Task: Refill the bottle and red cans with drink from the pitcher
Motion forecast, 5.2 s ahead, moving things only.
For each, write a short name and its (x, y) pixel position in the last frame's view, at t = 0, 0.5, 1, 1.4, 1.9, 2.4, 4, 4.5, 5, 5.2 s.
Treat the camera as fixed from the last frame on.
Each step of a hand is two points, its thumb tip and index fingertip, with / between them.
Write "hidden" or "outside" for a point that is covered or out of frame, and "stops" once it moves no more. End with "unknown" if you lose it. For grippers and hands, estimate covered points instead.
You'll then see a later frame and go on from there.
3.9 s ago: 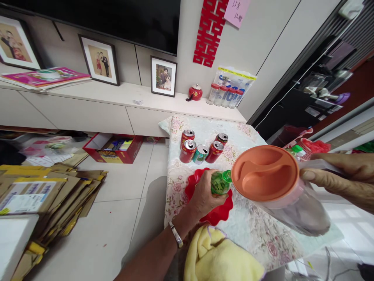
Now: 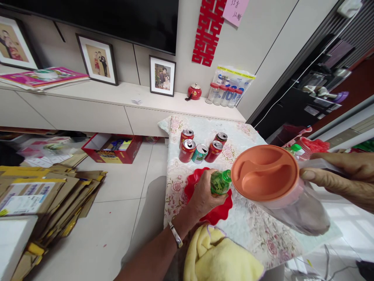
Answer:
right hand: (301, 177)/(294, 176) (302, 178)/(294, 175) (301, 177)/(294, 174) (300, 178)/(297, 180) (302, 178)/(298, 178) (302, 178)/(302, 179) (302, 178)/(300, 178) (302, 180)/(303, 179) unknown

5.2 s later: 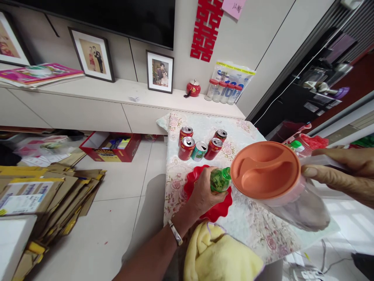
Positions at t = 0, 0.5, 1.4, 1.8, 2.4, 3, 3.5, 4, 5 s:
clear pitcher with orange lid: (281, 184) (280, 185) (280, 185) (279, 185) (276, 186) (275, 189) (279, 191) (282, 192) (284, 192)
right hand: (303, 174)/(298, 173) (304, 175)/(301, 173) (304, 175)/(300, 175) (305, 176)/(302, 178) (303, 175)/(307, 185) (309, 181)/(312, 196) unknown

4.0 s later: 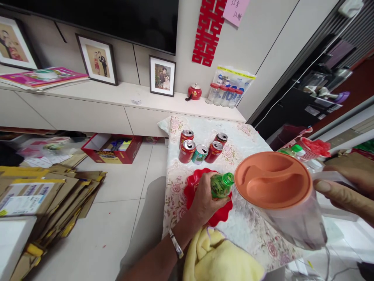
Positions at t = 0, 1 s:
right hand: (315, 190)/(309, 192) (316, 187)/(302, 179)

